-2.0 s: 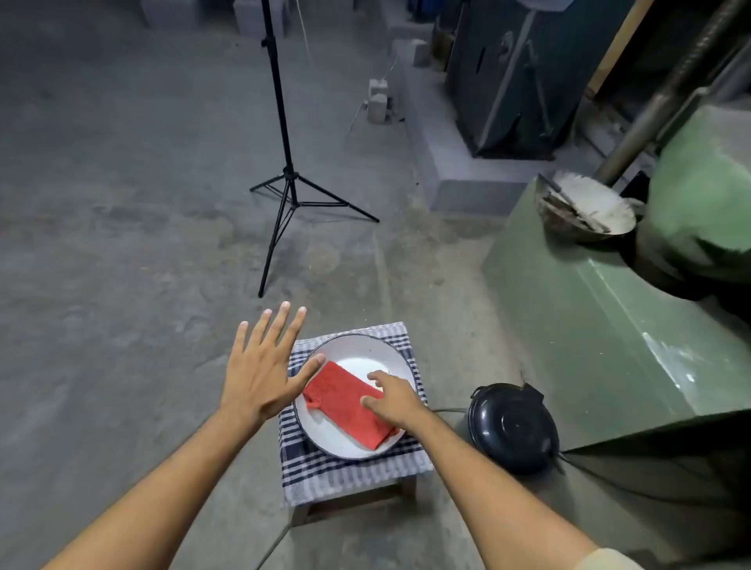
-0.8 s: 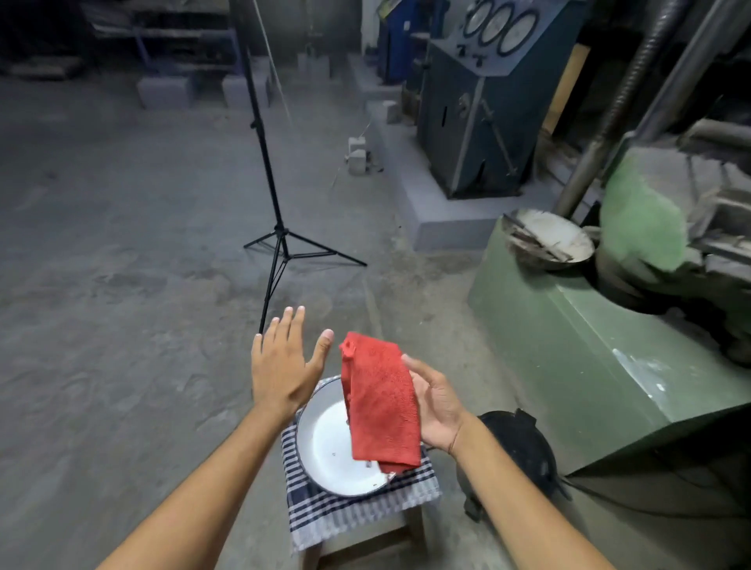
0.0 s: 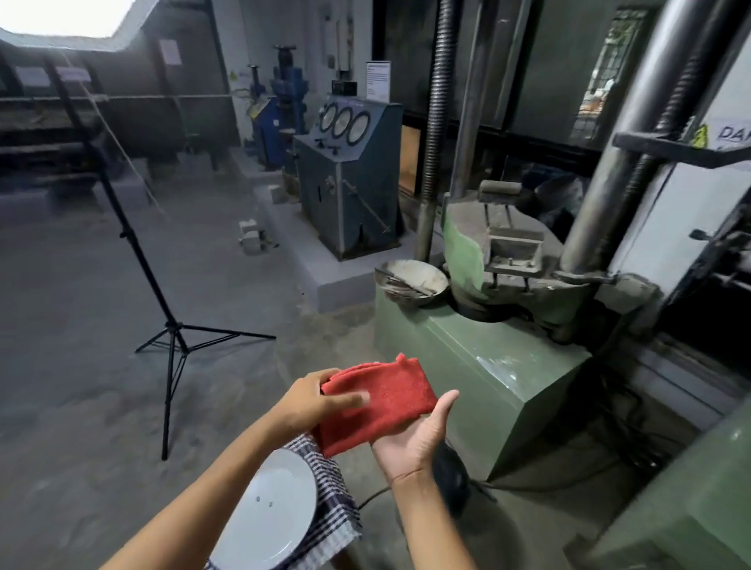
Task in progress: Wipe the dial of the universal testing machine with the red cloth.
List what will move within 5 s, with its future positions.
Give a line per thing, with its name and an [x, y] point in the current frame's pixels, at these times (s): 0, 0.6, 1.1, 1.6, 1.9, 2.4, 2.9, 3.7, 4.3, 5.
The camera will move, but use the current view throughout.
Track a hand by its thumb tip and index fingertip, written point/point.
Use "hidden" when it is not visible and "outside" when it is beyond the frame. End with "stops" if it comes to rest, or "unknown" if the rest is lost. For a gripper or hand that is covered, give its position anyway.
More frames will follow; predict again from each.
red cloth: [373, 403] [578, 443] outside outside outside hidden hidden outside outside outside
left hand: [365, 392]/[361, 387] [552, 454]/[536, 430] outside outside outside outside outside outside outside outside
right hand: [443, 377]/[392, 361] [711, 445]/[592, 388] outside outside unknown

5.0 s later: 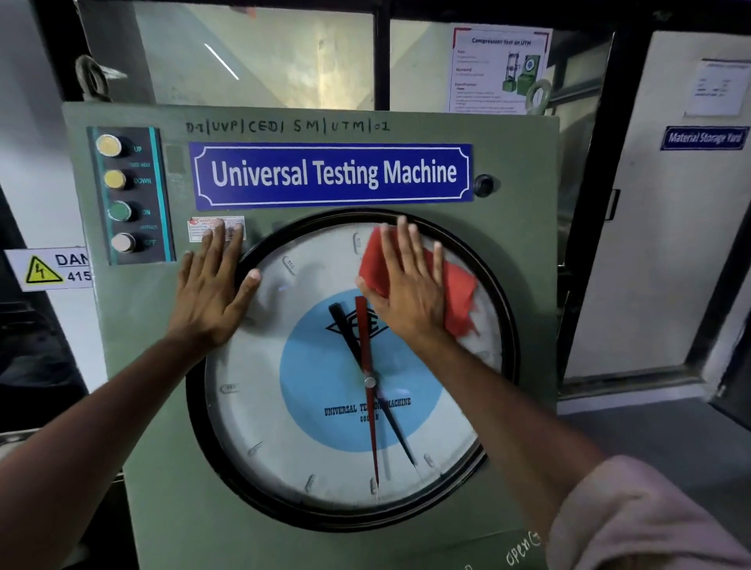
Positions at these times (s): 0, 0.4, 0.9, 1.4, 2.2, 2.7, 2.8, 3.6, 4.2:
red cloth: [418, 282] [453, 346] [460, 360] [462, 374] [420, 470] [456, 325] [434, 288] [388, 303] [423, 450]
left hand: [254, 273]/[237, 229] [306, 304]/[293, 249] [312, 306]/[289, 254] [313, 308]/[290, 255] [319, 306]/[307, 248] [298, 298]/[290, 248] [288, 299]/[278, 251] [279, 298]/[267, 255] [300, 300]/[274, 254]
right hand: [363, 274]/[393, 227] [398, 333]/[438, 290] [408, 341]/[448, 304] [414, 350]/[460, 319] [374, 441]/[423, 412] [409, 289]/[451, 262] [386, 267]/[426, 231] [334, 316]/[344, 257] [379, 426]/[425, 395]

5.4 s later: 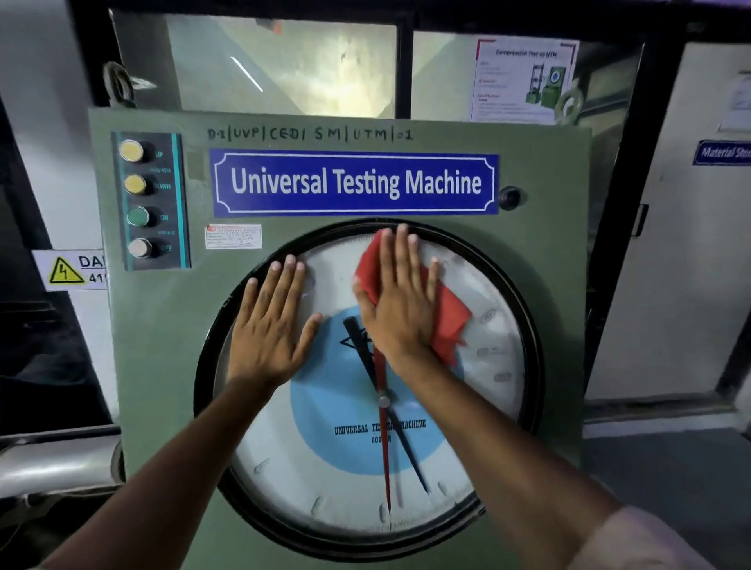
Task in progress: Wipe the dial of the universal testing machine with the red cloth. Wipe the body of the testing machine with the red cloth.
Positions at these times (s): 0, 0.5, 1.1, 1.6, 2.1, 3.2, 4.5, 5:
red cloth: [413, 296] [477, 320] [379, 314] [485, 363] [437, 271] hidden hidden hidden
left hand: [312, 312]/[289, 263] [299, 323]/[271, 277] [279, 349]/[244, 306] [273, 350]/[247, 302] [215, 305]/[175, 241] unknown
right hand: [361, 274]/[397, 232] [432, 291]/[485, 264] [325, 323]/[348, 259] [461, 326]/[503, 308] [385, 249]/[418, 197] unknown

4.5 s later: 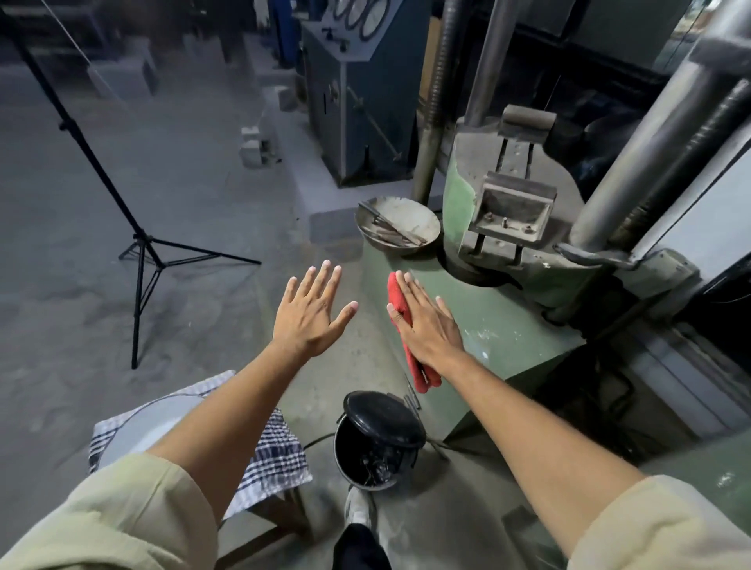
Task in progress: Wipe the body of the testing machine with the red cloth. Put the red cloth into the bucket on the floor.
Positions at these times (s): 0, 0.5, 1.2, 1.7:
red cloth: [410, 335] [355, 429] [344, 497] [378, 455]
left hand: [353, 306]/[335, 271] [344, 378]/[329, 350] [316, 412]/[304, 390] [334, 409]/[324, 387]
right hand: [390, 311]/[399, 276] [355, 433]/[345, 406] [354, 462]/[353, 468] [368, 424]/[378, 425]

